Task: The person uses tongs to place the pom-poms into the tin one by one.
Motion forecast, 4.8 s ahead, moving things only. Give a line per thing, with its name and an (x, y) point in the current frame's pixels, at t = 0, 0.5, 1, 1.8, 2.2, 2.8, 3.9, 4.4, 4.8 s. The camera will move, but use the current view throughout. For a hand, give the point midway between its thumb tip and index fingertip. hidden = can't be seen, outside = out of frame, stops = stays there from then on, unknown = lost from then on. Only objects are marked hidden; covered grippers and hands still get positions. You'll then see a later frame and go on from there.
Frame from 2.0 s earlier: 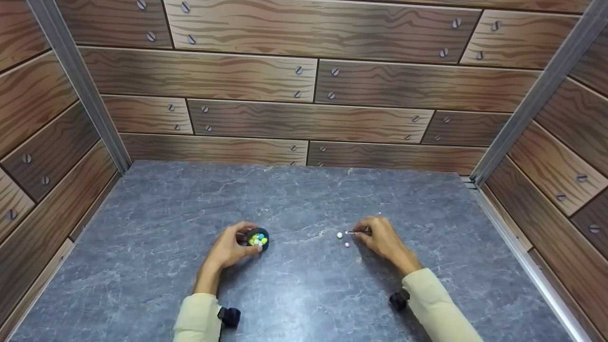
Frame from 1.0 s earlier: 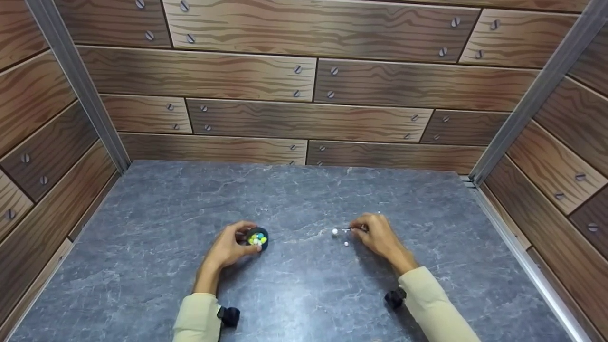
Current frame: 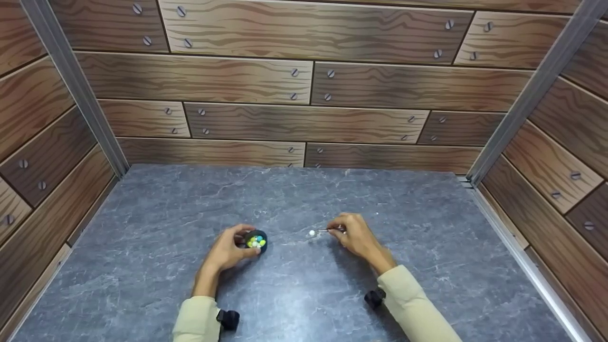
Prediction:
small metal tongs: (329, 229) (318, 227) (305, 227) (287, 227) (280, 230) (277, 235) (332, 234) (352, 237) (360, 238)
white pom-pom: (312, 233) (300, 231) (287, 231) (271, 232) (264, 234) hidden hidden hidden hidden
right hand: (336, 232) (325, 231) (312, 231) (296, 230) (289, 232) (286, 237) (340, 238) (356, 240) (363, 241)

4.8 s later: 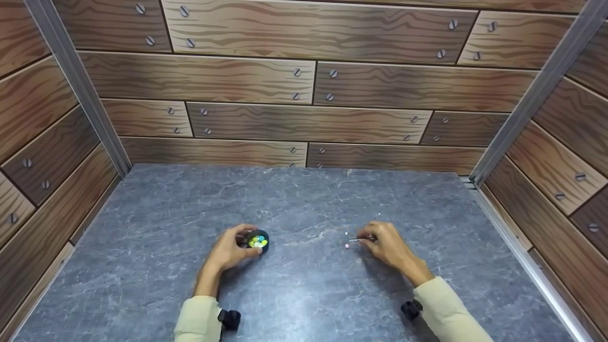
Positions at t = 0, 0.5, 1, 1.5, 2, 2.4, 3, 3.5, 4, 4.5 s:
small metal tongs: (362, 238) (364, 243) (364, 244) (362, 245) (361, 242) (361, 242) (360, 244) (357, 241) (352, 239) (343, 237)
pale pink pom-pom: (347, 246) (347, 246) (347, 246) (347, 246) (347, 246) (347, 246) (344, 246) (341, 243) (335, 240) (326, 238)
right hand: (365, 242) (369, 245) (370, 247) (367, 248) (366, 246) (366, 246) (366, 248) (363, 244) (358, 242) (349, 240)

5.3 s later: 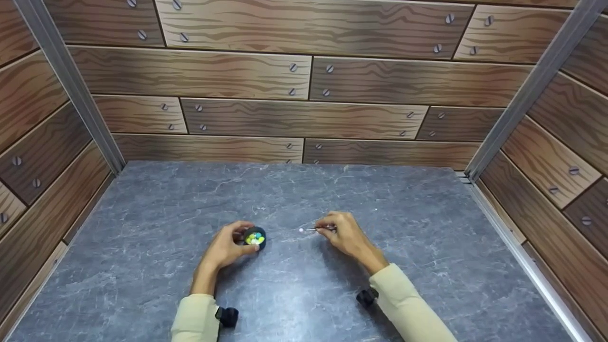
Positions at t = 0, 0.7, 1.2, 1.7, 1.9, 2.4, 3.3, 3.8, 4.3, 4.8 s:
small metal tongs: (318, 228) (303, 226) (296, 225) (289, 226) (286, 227) (281, 228) (274, 234) (275, 233) (304, 225) (332, 224)
pale pink pom-pom: (301, 230) (286, 228) (278, 228) (272, 229) (268, 229) (265, 232) (258, 238) hidden hidden hidden
right hand: (325, 232) (311, 230) (303, 229) (296, 230) (293, 230) (290, 232) (282, 237) (285, 234) (311, 229) (340, 228)

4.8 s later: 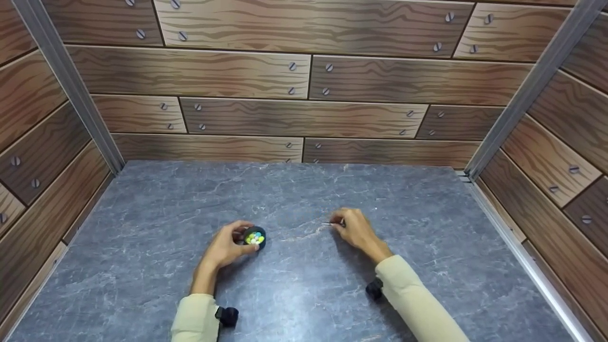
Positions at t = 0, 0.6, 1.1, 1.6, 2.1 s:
right hand: (340, 228) (347, 226) (350, 227) stops

